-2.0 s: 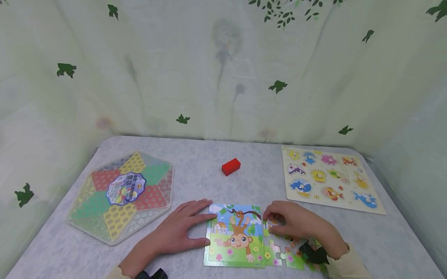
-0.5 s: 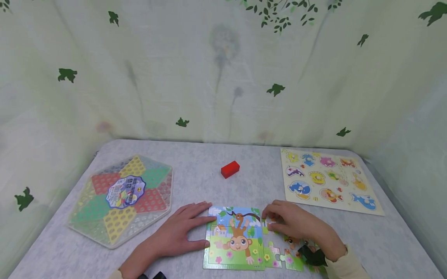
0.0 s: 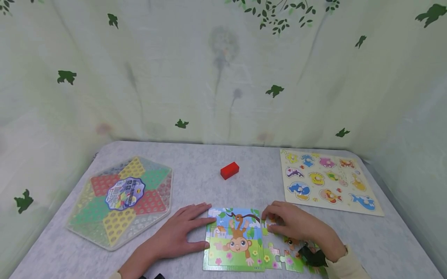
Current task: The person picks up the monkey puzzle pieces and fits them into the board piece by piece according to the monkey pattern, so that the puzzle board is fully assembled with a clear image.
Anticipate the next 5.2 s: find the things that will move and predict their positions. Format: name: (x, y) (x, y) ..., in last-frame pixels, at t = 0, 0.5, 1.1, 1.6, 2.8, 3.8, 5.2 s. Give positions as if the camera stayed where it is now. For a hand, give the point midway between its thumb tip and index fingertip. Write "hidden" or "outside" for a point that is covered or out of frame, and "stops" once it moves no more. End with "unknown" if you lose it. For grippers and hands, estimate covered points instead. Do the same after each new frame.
puzzle piece with a little house: (270, 228) (271, 228) (271, 227) (270, 225) (256, 216) (245, 214) (240, 218)
right hand: (258, 225) (260, 229) (260, 227) (259, 226) (246, 215) (236, 215) (231, 219)

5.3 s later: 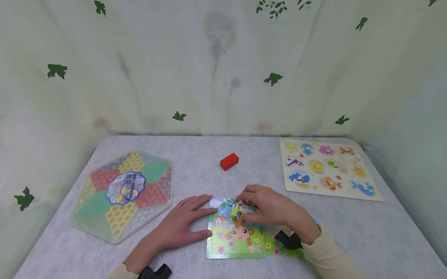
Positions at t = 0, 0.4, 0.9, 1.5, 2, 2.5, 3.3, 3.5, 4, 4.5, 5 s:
puzzle piece with a little house: (240, 210) (239, 211) (229, 221) (224, 226) stops
right hand: (232, 210) (229, 213) (221, 221) (214, 229) (211, 229) (212, 228) (216, 225) (219, 222) (233, 216) (248, 215) (258, 219)

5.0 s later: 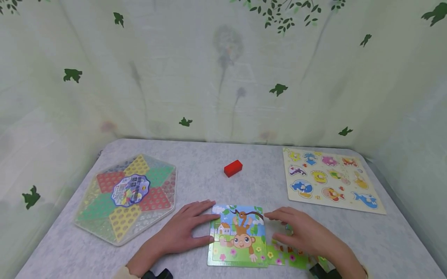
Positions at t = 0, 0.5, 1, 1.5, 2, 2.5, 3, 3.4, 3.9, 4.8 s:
puzzle piece with monkey eye, ear and fence: (297, 233) (297, 233) (297, 233) (297, 233) (296, 233) (294, 233) (289, 227) (280, 231) (269, 237) (266, 237)
right hand: (261, 226) (269, 229) (275, 229) (282, 229) (284, 231) (284, 231) (280, 229) (272, 232) (261, 235) (258, 237)

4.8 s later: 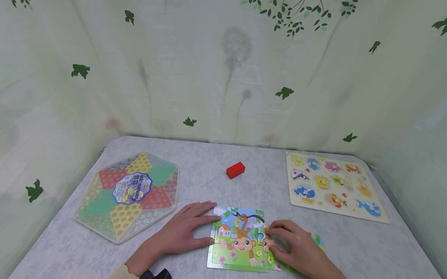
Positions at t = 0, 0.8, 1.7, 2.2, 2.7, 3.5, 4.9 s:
puzzle piece with monkey eye, ear and fence: (267, 241) (258, 233) (240, 236) (238, 239) (238, 237) stops
right hand: (259, 241) (252, 234) (233, 240) stops

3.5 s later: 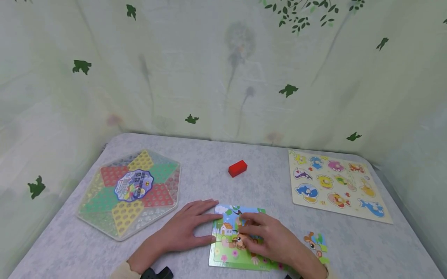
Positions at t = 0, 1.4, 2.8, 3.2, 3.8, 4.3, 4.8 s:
right hand: (233, 237) (233, 238) (253, 236) (262, 237) (277, 233) (285, 232) (292, 233)

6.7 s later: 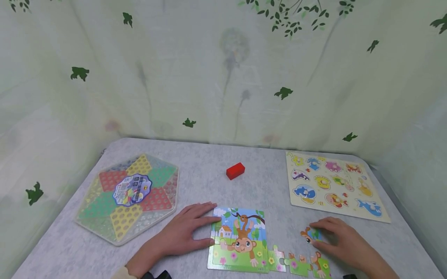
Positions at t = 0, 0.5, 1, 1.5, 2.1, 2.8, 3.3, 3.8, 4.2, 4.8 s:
puzzle piece with monkey eye and green tree: (312, 235) (311, 234) (310, 232) (302, 232) (293, 226) (280, 225) (268, 226) (262, 229) (256, 232) (249, 237)
right hand: (303, 237) (304, 236) (303, 237) (296, 236) (288, 232) (276, 229) (266, 230) (258, 232) (254, 233) (249, 238)

